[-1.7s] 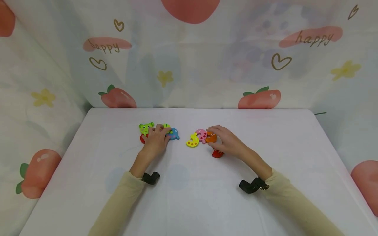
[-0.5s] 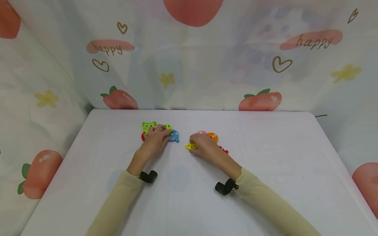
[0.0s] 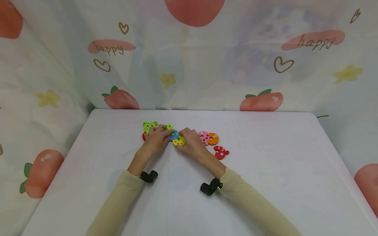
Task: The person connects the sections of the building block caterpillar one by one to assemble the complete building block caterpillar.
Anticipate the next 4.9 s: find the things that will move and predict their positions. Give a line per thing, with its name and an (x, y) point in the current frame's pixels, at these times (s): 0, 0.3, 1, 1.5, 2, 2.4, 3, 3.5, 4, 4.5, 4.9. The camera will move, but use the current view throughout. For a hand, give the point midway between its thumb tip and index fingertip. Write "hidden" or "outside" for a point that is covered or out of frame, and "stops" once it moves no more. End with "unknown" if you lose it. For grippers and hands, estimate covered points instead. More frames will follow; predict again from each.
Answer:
red caterpillar block: (220, 153) (220, 153) (220, 153) (220, 153) (220, 153) (220, 153) (221, 153) (201, 143) (186, 136) stops
right hand: (184, 140) (184, 140) (184, 141) (184, 141) (214, 141) (234, 150) (225, 157) (206, 143) (191, 136) stops

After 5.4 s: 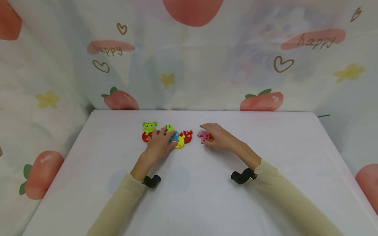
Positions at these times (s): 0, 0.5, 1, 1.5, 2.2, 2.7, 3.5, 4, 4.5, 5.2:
pink dotted caterpillar block: (203, 137) (203, 137) (204, 137) (196, 129) (193, 131) stops
orange caterpillar tail block: (211, 139) (211, 139) (211, 139) hidden hidden hidden hidden hidden (214, 139) (197, 136)
left hand: (183, 137) (192, 141) stops
right hand: (208, 135) (214, 139) (210, 139) (202, 130) (199, 132) (198, 132) (198, 132) (207, 134) (218, 142) (202, 137)

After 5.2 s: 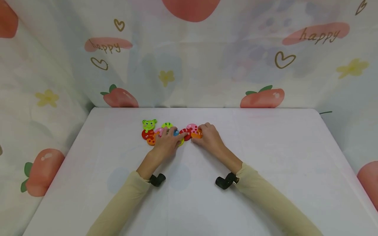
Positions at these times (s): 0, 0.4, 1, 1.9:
caterpillar front assembly with green head: (159, 132) (159, 132) (187, 136) hidden
yellow caterpillar block: (181, 142) (181, 142) (206, 144) hidden
red caterpillar block: (185, 134) (185, 134) (213, 137) hidden
pink dotted caterpillar block: (193, 129) (193, 129) (220, 132) hidden
orange caterpillar tail block: (197, 134) (197, 135) (226, 138) hidden
left hand: (191, 139) (189, 137) (183, 137) unknown
right hand: (202, 135) (204, 136) (230, 139) unknown

